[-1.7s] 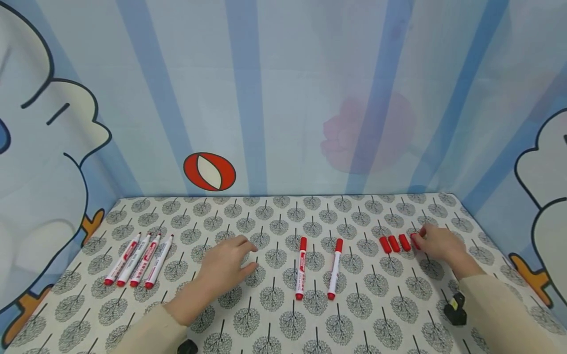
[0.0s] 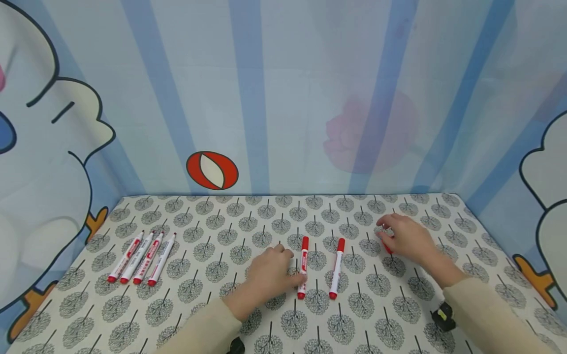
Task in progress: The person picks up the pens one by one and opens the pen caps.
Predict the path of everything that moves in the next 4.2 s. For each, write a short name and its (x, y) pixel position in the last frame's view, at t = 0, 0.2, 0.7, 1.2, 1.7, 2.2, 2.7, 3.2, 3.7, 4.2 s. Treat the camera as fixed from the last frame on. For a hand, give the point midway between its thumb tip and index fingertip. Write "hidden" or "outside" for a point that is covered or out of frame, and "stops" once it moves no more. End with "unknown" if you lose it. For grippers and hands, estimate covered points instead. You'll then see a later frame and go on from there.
white marker with red label: (303, 270) (303, 270) (303, 268) (299, 265) (294, 262) stops
red marker cap: (306, 243) (306, 243) (309, 243) (312, 244) (313, 247) (314, 251) (313, 252) (315, 256) stops
left hand: (297, 261) (301, 264) (302, 273) (294, 268) (288, 263) (285, 257) (281, 255) stops
right hand: (370, 225) (365, 226) (353, 233) (346, 238) (343, 239) (339, 241) (330, 243) (320, 248) (313, 253) (309, 255)

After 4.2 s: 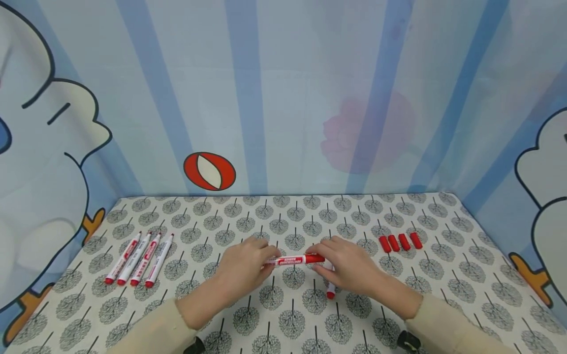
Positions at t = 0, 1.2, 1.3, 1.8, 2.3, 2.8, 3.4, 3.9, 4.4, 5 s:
white marker with red label: (289, 261) (287, 259) (287, 258) (287, 256) (283, 259) (283, 259) (228, 245) (212, 247) (192, 246) (183, 246)
red marker cap: (315, 259) (317, 257) (317, 257) (318, 255) (315, 259) (316, 261) (362, 241) (366, 242) stops
left hand: (277, 255) (277, 255) (277, 254) (277, 252) (275, 253) (274, 254) (223, 241) (210, 242) (194, 242) (185, 246)
right hand: (307, 255) (306, 253) (306, 253) (306, 252) (304, 256) (305, 258) (354, 240) stops

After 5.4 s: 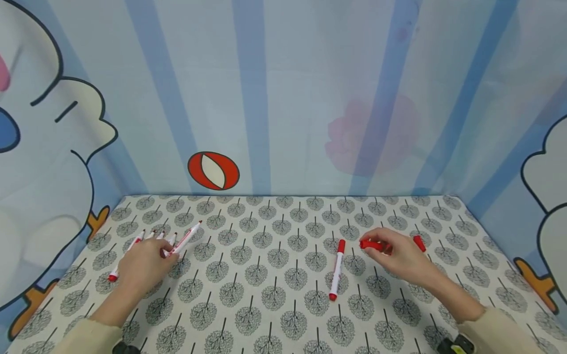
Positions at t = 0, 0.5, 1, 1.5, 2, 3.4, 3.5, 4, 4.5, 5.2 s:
white marker with red label: (182, 244) (179, 248) (179, 252) (178, 254) (177, 254) stops
red marker cap: (370, 244) (374, 243) (377, 241) (377, 241) (377, 241) (382, 238) (384, 237) (399, 228) (415, 228) (432, 230)
left hand: (183, 249) (183, 257) (182, 264) (181, 267) (181, 266) (191, 245) (194, 245) (217, 243) (236, 249) (254, 255)
right hand: (356, 241) (360, 240) (363, 238) (364, 239) (363, 239) (368, 236) (370, 235) (384, 224) (400, 224) (416, 230)

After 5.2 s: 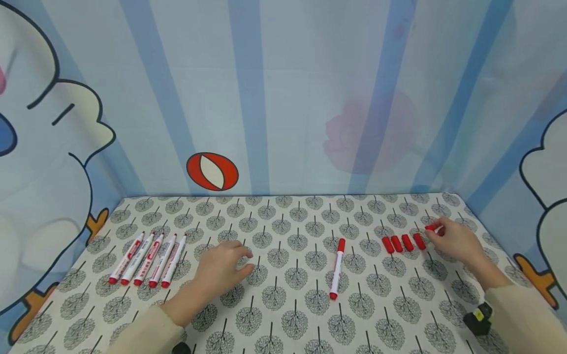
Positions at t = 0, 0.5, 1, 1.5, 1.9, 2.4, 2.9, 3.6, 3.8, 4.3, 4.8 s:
red marker cap: (431, 228) (432, 232) (429, 235) (428, 240) stops
white marker with red end: (338, 272) (338, 272) (338, 272) (338, 272) (338, 272) (338, 272) (338, 272) (339, 268) (340, 265) (337, 262) (330, 257)
left hand: (254, 255) (268, 256) (274, 256) (282, 254) (295, 252) (314, 256) (328, 262) (335, 265) (335, 266) (329, 264) (323, 255)
right hand: (416, 227) (418, 232) (417, 233) (419, 229) (409, 221) (392, 217) (375, 222) (361, 228) (360, 229) (360, 231) (351, 232)

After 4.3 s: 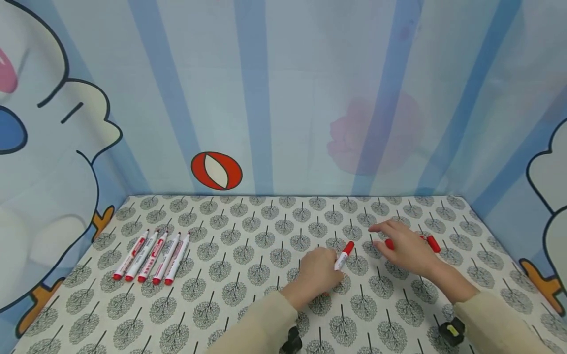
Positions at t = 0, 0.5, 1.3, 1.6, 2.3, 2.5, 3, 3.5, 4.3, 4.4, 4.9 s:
white marker with red end: (339, 264) (332, 258) (322, 260) (315, 259) (299, 257) (295, 258) (290, 258) (289, 253) (255, 240) (252, 242) (236, 239)
red marker cap: (349, 248) (351, 245) (346, 254) (341, 255) (330, 256) (327, 256) (322, 256) (322, 254) (361, 242) (361, 243) (366, 241)
left hand: (331, 265) (326, 255) (315, 254) (308, 254) (296, 252) (292, 253) (284, 255) (284, 251) (252, 238) (249, 239) (237, 237)
right hand: (363, 232) (354, 234) (336, 245) (331, 248) (319, 253) (316, 253) (312, 253) (312, 252) (349, 239) stops

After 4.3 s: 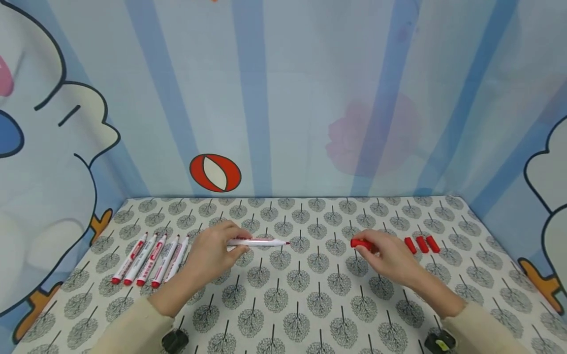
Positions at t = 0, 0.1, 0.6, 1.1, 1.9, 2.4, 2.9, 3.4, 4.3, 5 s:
white marker with red end: (255, 242) (251, 244) (235, 241) (218, 239) (197, 242) (193, 246) (193, 253) stops
red marker cap: (361, 243) (361, 244) (366, 242) (365, 243) (364, 246) (363, 247) (363, 247) (363, 248) (362, 250) (372, 243)
left hand: (251, 240) (249, 241) (237, 239) (220, 238) (200, 243) (198, 255) (196, 261) (195, 261) (194, 260) (203, 247)

